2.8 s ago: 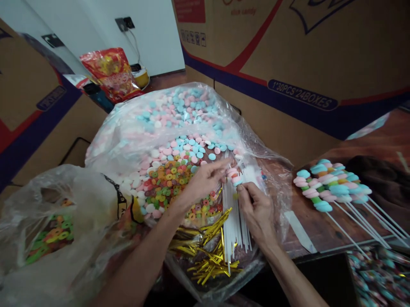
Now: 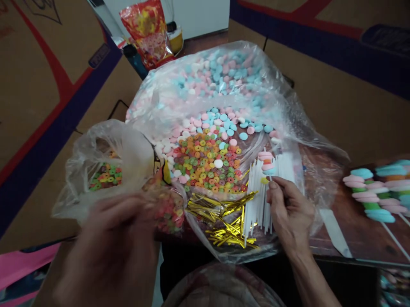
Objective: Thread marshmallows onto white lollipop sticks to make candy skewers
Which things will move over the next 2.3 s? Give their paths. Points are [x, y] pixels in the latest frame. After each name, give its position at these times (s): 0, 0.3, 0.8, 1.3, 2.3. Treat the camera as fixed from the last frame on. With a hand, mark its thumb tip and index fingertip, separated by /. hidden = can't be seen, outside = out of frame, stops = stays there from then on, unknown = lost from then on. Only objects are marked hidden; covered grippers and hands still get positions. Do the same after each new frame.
white stick with candies: [268, 171] [265, 170] [263, 169] [263, 169] [245, 176]
pink marshmallow: [265, 156] [262, 157] [260, 157] [260, 156] [238, 164]
right hand: [271, 184]/[268, 179] [270, 185]/[265, 179] [268, 184]/[263, 179] [269, 184]/[263, 180] [255, 190]/[248, 185]

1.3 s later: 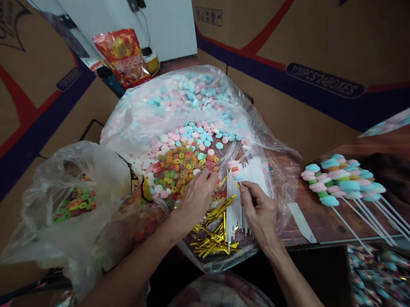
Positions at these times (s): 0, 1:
white stick with candies: [236, 175] [222, 183]
pink marshmallow: [233, 164] [214, 174]
left hand: [207, 185]/[216, 184] [210, 163]/[207, 162]
right hand: [242, 188]/[238, 185] [231, 196]/[225, 192]

